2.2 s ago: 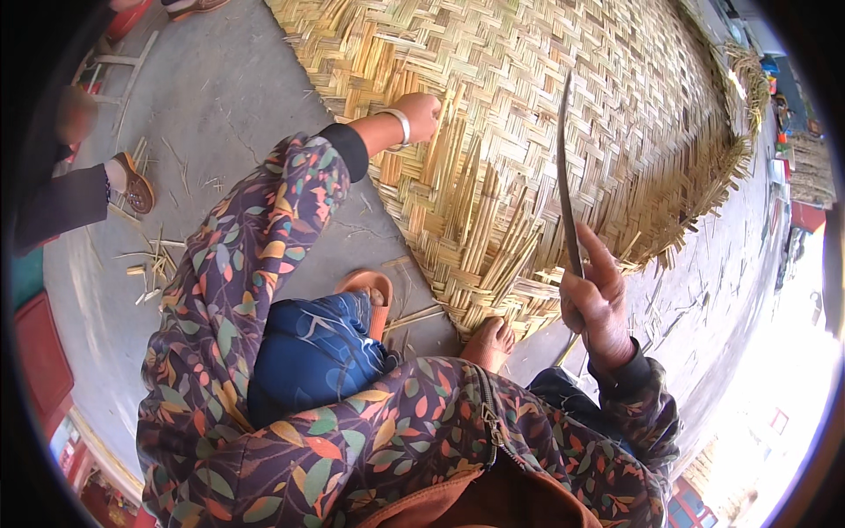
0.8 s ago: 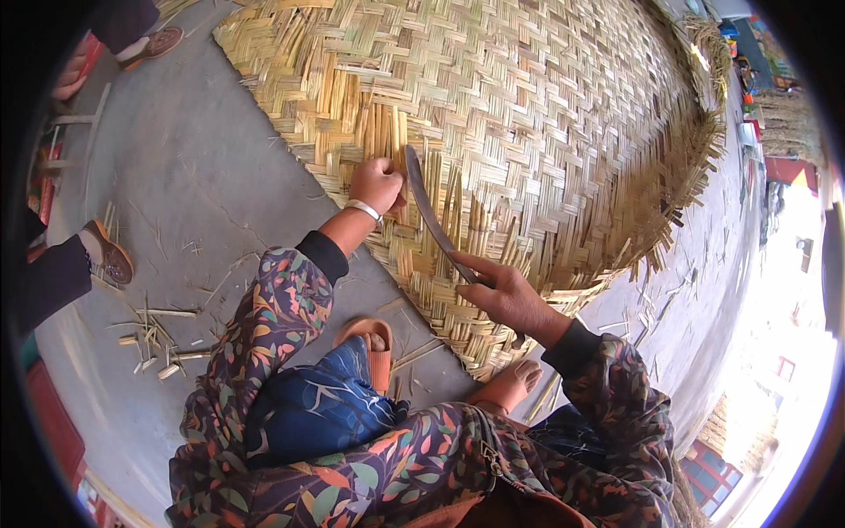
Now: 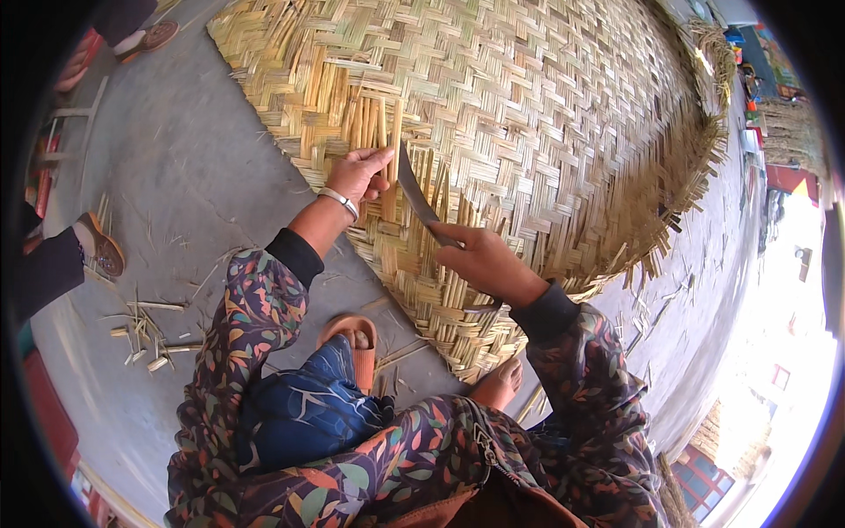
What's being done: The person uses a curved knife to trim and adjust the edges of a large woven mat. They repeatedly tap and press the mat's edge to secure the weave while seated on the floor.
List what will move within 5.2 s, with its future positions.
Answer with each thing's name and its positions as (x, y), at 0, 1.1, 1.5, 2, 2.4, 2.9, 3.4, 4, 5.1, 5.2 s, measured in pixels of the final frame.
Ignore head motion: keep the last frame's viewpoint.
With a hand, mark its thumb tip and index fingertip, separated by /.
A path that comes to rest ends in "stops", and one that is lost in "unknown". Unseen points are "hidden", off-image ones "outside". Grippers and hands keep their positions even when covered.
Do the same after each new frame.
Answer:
long curved knife: (420, 202) (409, 190) (407, 182) (417, 215) (438, 290) (422, 285) (436, 236) (427, 224) (423, 211) (422, 211)
left hand: (392, 148)/(392, 155) (396, 149)/(391, 158) (397, 145)/(388, 156) (397, 162)/(365, 166) (401, 158)/(393, 154) (431, 203)/(411, 200) (409, 197)/(393, 203) (408, 177)/(403, 186) (409, 195)/(384, 196) (407, 197)/(383, 197)
right hand: (439, 255)/(434, 224) (406, 244)/(416, 207) (405, 234)/(414, 198) (427, 284)/(429, 244) (490, 368)/(472, 324) (469, 361)/(449, 313) (468, 296)/(458, 264) (434, 281)/(436, 241) (424, 259)/(427, 220) (423, 259)/(425, 220)

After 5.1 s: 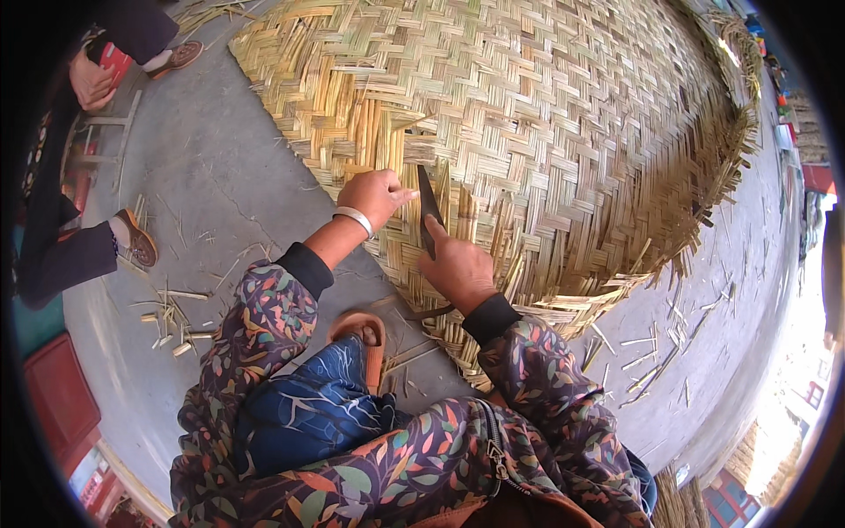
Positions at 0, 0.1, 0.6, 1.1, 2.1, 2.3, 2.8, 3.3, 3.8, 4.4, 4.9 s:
long curved knife: (429, 209) (428, 209) (435, 230) (509, 249) (453, 252) (445, 250) (446, 244) (447, 244) (508, 285) (466, 268) (461, 246)
left hand: (416, 194)/(393, 196) (415, 196)/(392, 197) (420, 204)/(393, 199) (437, 197)/(429, 187) (427, 210)/(422, 220) (424, 202)/(423, 211) (433, 224)/(425, 232) (433, 230)/(412, 229) (433, 210)/(417, 213) (441, 229)/(431, 238) (445, 228)/(443, 243)
right hand: (430, 257)/(435, 218) (429, 257)/(433, 218) (452, 294)/(454, 253) (545, 346)/(532, 293) (471, 308)/(470, 276) (452, 307)/(461, 271) (448, 297)/(456, 258) (446, 299)/(453, 259) (540, 364)/(533, 316) (489, 333)/(487, 300) (464, 300)/(472, 264)

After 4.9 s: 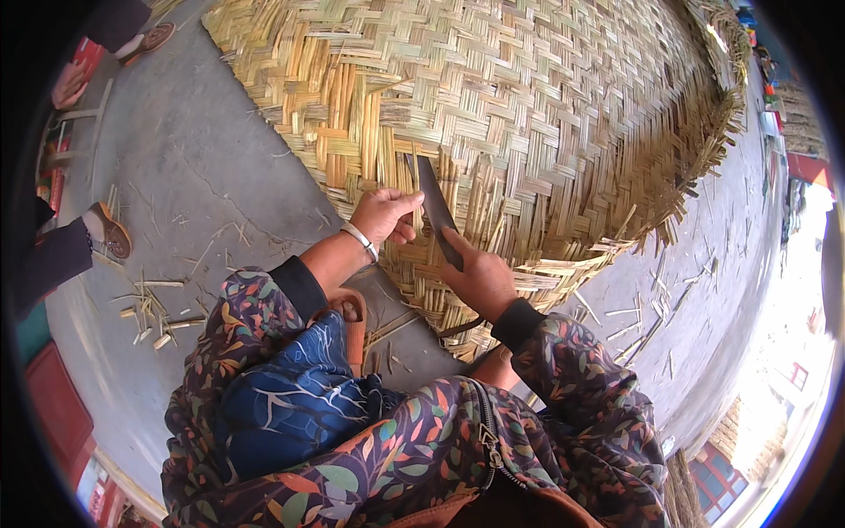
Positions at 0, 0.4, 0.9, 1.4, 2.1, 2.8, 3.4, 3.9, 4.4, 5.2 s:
long curved knife: (437, 211) (432, 210) (488, 262) (456, 252) (444, 232) (445, 229) (464, 258) (458, 22) (307, 23) outside
left hand: (419, 193)/(417, 209) (417, 188)/(407, 200) (416, 195)/(408, 187) (430, 209)/(422, 216) (428, 192)/(418, 202) (431, 194)/(421, 209) (433, 228)/(397, 226) (429, 227)/(404, 223) (442, 231)/(420, 226) (443, 223)/(422, 225)
right hand: (442, 267)/(449, 230) (438, 265)/(446, 225) (521, 340)/(515, 291) (486, 327)/(477, 289) (449, 290)/(451, 249) (442, 285)/(445, 242) (485, 333)/(482, 288) (480, 202)/(476, 102) (348, 102)/(343, 54) (384, 53)/(405, 12)

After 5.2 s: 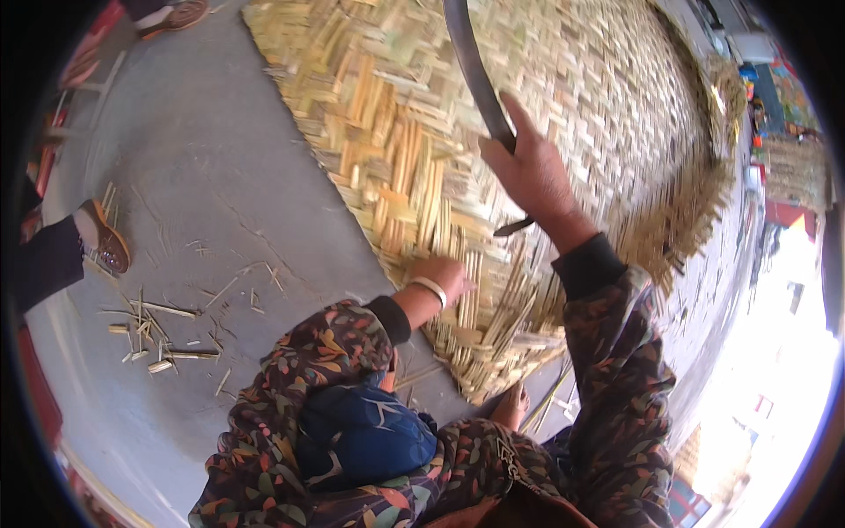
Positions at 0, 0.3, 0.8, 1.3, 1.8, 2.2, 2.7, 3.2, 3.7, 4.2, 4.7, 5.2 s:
long curved knife: (478, 77) (617, 207) (593, 301) (552, 279) (562, 276) (557, 272) (564, 269) (508, 353) (519, 356) (538, 371) (509, 349) (497, 333)
left hand: (475, 286)/(453, 283) (468, 284)/(438, 282) (428, 274)/(405, 283) (358, 391)/(346, 400) (479, 329)/(470, 331) (492, 317)/(476, 317) (474, 305)/(456, 311) (471, 301)/(462, 306) (482, 306)/(464, 312) (492, 311)/(480, 307) (473, 296)/(462, 303) (479, 287)/(470, 291)
right hand: (487, 145)/(507, 101) (603, 250)/(621, 204) (584, 358)/(601, 331) (555, 316)/(559, 291) (566, 320)/(568, 293) (565, 327)/(565, 297) (565, 326)/(570, 295) (519, 401)/(514, 372) (545, 391)/(529, 373) (560, 420)/(548, 393) (524, 394)/(516, 368) (501, 373)/(500, 349)

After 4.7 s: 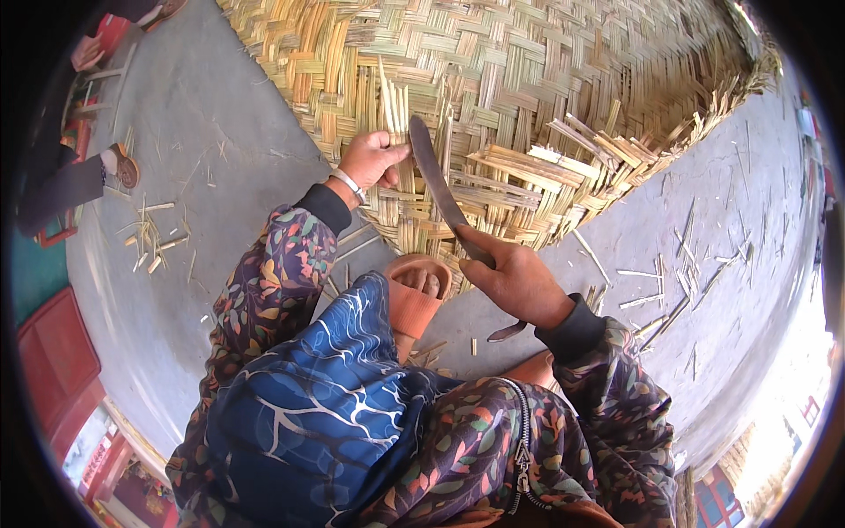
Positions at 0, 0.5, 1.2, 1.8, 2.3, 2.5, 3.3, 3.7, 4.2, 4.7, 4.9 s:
long curved knife: (441, 194) (431, 179) (426, 165) (431, 168) (426, 161) (429, 157) (502, 198) (486, 189) (455, 201) (447, 198) (443, 193)
left hand: (411, 146)/(400, 157) (410, 130)/(406, 141) (411, 185)/(407, 196) (420, 154)/(394, 164) (421, 156)/(401, 156) (419, 152)/(401, 156) (412, 136)/(408, 132) (438, 176)/(432, 180) (423, 167)/(420, 178) (421, 146)/(421, 152) (422, 137)/(423, 146)
right hand: (470, 266)/(467, 232) (442, 237)/(447, 209) (428, 222)/(435, 185) (434, 218)/(438, 184) (432, 211)/(433, 177) (434, 205)/(435, 171) (539, 300)/(535, 247) (518, 288)/(513, 235) (485, 279)/(478, 238) (467, 266)/(469, 235) (450, 260)/(459, 225)

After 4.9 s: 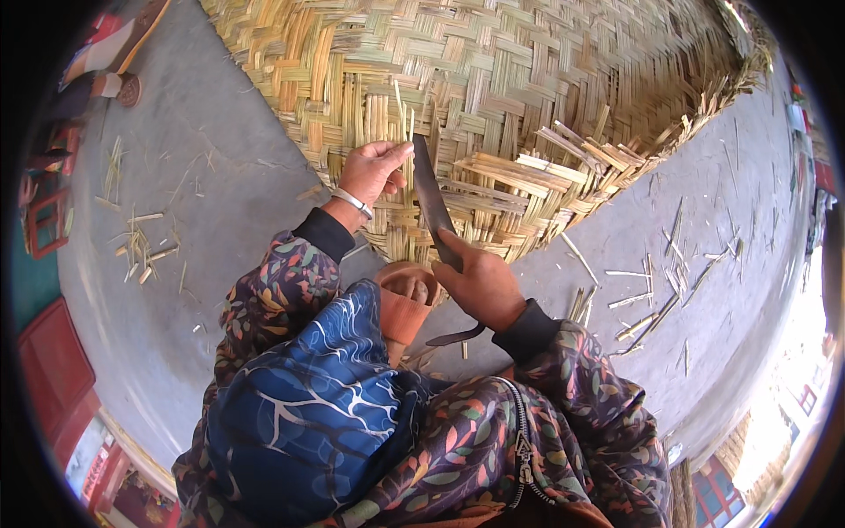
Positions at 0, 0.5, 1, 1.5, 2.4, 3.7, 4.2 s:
long curved knife: (430, 201) (430, 189) (430, 189) (501, 256) stops
left hand: (410, 145)/(410, 153) (414, 165)/(406, 176) (420, 166)/(398, 170) (411, 151)/(398, 149) (434, 198)/(418, 193) (424, 190)/(422, 191) (416, 192)/(412, 187)
right hand: (439, 267)/(448, 232) (431, 244)/(440, 206) (435, 246)/(440, 210) (544, 332)/(530, 288) (537, 335)/(525, 295) (541, 328)/(525, 285) (541, 328)/(524, 284)

